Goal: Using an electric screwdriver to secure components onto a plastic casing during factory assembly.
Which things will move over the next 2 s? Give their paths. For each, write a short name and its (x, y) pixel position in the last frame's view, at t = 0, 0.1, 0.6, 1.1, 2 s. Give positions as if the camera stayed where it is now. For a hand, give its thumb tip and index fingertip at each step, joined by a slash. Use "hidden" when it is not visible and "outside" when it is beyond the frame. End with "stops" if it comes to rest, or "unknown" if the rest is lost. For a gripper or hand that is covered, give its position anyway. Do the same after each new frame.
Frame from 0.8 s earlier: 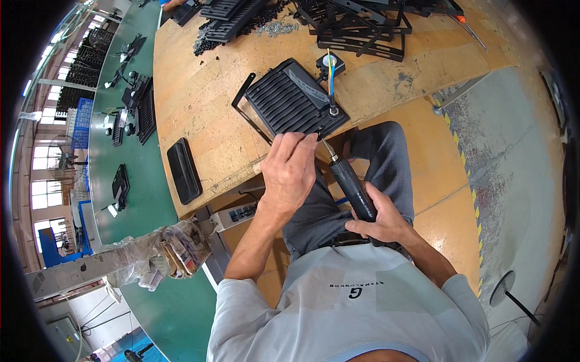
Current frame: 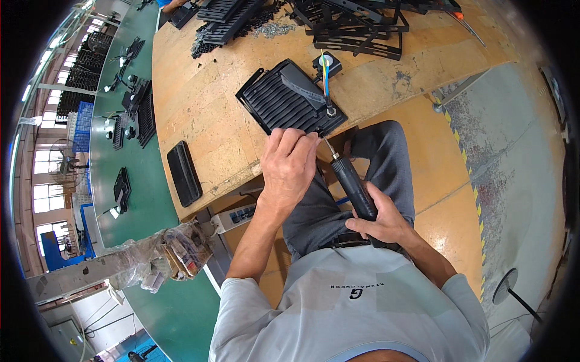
black electric screwdriver: (354, 189) (354, 189) (365, 189) (368, 190) (389, 200)
black finned floodlight casing with bracket and sensor: (289, 102) (289, 103) (290, 105) (290, 107) (277, 104)
left hand: (314, 141)/(314, 136) (315, 142)/(312, 134) (310, 152)/(304, 125) (311, 156)/(307, 127) (277, 147)/(284, 130)
right hand: (346, 223)/(349, 194) (346, 223)/(349, 194) (361, 226)/(357, 194) (363, 225)/(361, 196) (385, 236)/(391, 195)

